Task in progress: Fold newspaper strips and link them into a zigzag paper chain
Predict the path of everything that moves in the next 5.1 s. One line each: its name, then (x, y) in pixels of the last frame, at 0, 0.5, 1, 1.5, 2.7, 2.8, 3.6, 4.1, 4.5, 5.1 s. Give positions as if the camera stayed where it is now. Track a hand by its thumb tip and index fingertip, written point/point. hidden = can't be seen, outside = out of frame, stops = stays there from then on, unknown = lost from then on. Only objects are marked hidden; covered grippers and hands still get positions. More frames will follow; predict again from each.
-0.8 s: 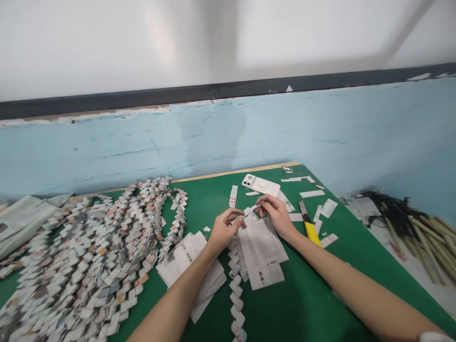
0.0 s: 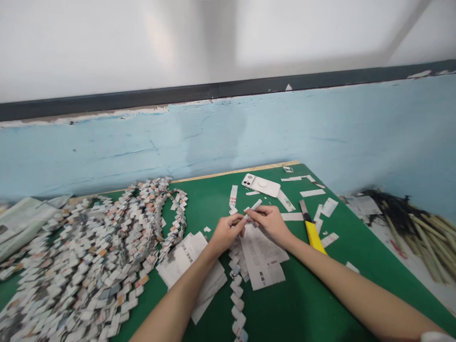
folded newspaper strip: (252, 210) (254, 207) (254, 208) (255, 209) (249, 221) (249, 221) (246, 215) (245, 222) (242, 216) (242, 219)
left hand: (248, 220)/(250, 225) (247, 217)/(247, 229) (247, 218)/(247, 229) (246, 218)/(247, 229) (249, 221)/(247, 233) (248, 220)/(247, 233) (243, 215)/(243, 227) (245, 216)/(244, 229) (240, 211)/(241, 221) (243, 214)/(241, 221)
right hand: (247, 211)/(252, 221) (253, 205)/(258, 218) (261, 197)/(257, 201) (246, 211)/(253, 225) (255, 218)/(238, 208) (255, 216)/(238, 208) (251, 208)/(256, 224) (246, 216)/(250, 230) (247, 214)/(254, 229) (247, 216)/(249, 229)

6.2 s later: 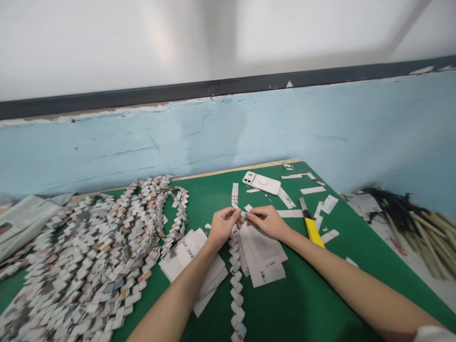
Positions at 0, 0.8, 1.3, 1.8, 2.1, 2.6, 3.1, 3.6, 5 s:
folded newspaper strip: (243, 216) (244, 204) (241, 207) (239, 208) (240, 211) (242, 209) (241, 210) (240, 208) (242, 217)
right hand: (246, 214)/(248, 224) (256, 207)/(253, 208) (254, 213)/(249, 213) (249, 217)/(248, 220) (244, 217)/(246, 220) (244, 216)/(247, 221) (243, 218)/(244, 220) (245, 216)/(248, 222) (247, 212)/(241, 206)

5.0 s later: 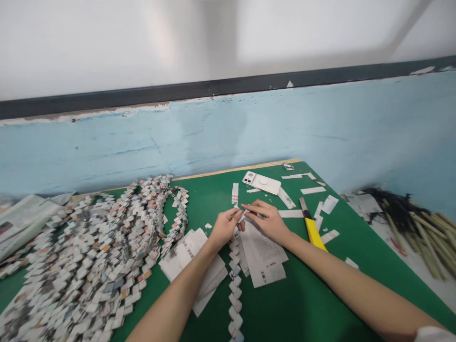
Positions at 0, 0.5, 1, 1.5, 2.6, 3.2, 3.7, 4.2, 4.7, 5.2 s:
left hand: (245, 211)/(246, 219) (245, 211)/(247, 215) (247, 215)/(247, 221) (247, 215)/(245, 221) (242, 209)/(237, 211) (243, 212)/(243, 211) (244, 214)/(240, 213) (243, 222)/(245, 219) (232, 208)/(232, 209) (235, 210)/(231, 210)
right hand: (247, 212)/(241, 206) (250, 213)/(240, 206) (247, 211)/(249, 217) (247, 211)/(251, 219) (247, 225)/(237, 219) (247, 219)/(241, 213) (245, 220)/(245, 217) (245, 225)/(249, 234) (247, 219)/(241, 219) (248, 220)/(247, 223)

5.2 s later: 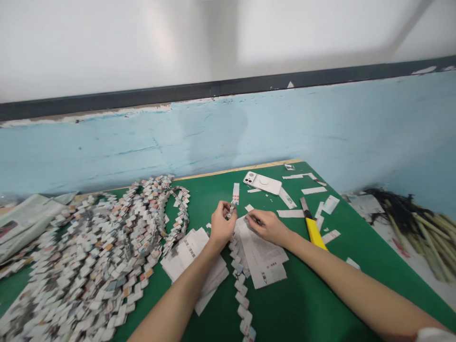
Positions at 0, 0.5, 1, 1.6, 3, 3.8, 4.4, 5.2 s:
left hand: (236, 209)/(231, 210) (239, 209)/(233, 205) (241, 210)/(237, 205) (243, 212)/(238, 207) (247, 216)/(240, 211) (246, 216)/(242, 209) (246, 218)/(242, 211) (250, 219)/(244, 211)
right hand: (249, 219)/(248, 223) (250, 216)/(243, 214) (249, 216)/(246, 214) (248, 218)/(248, 219) (250, 213)/(250, 220) (249, 210)/(249, 207) stops

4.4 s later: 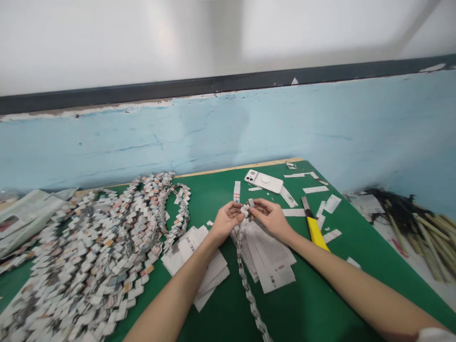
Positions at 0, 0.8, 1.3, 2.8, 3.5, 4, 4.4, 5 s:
zigzag paper chain: (243, 276) (243, 275) (244, 275) (245, 277) (247, 275) (250, 276) stops
right hand: (249, 209)/(249, 206) (248, 210)/(249, 207) (249, 208)/(249, 208) (256, 206)/(254, 214) (251, 210)/(251, 211) (250, 208)/(252, 212) stops

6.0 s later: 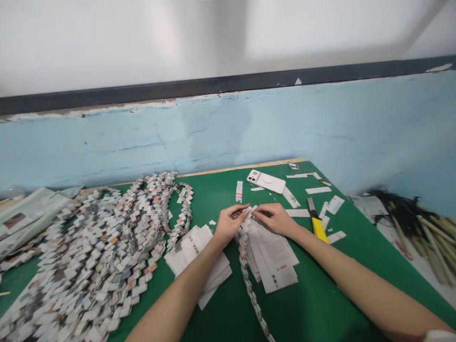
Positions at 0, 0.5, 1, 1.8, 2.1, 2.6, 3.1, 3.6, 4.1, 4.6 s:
zigzag paper chain: (247, 276) (246, 276) (237, 275) (238, 271) (237, 266) (236, 260) (235, 257) stops
white smartphone: (266, 181) (266, 181) (266, 181) (265, 181) (263, 178) (275, 161) (272, 160) (270, 161) stops
left hand: (251, 212)/(250, 207) (252, 212)/(242, 215) stops
right hand: (253, 213)/(255, 220) (255, 212)/(253, 217) (252, 212)/(253, 206) (265, 191)/(266, 178) (267, 182)/(262, 168) (273, 163)/(270, 158) (271, 167)/(268, 156) (270, 168)/(266, 159) (270, 168)/(265, 156) (277, 160)/(263, 157)

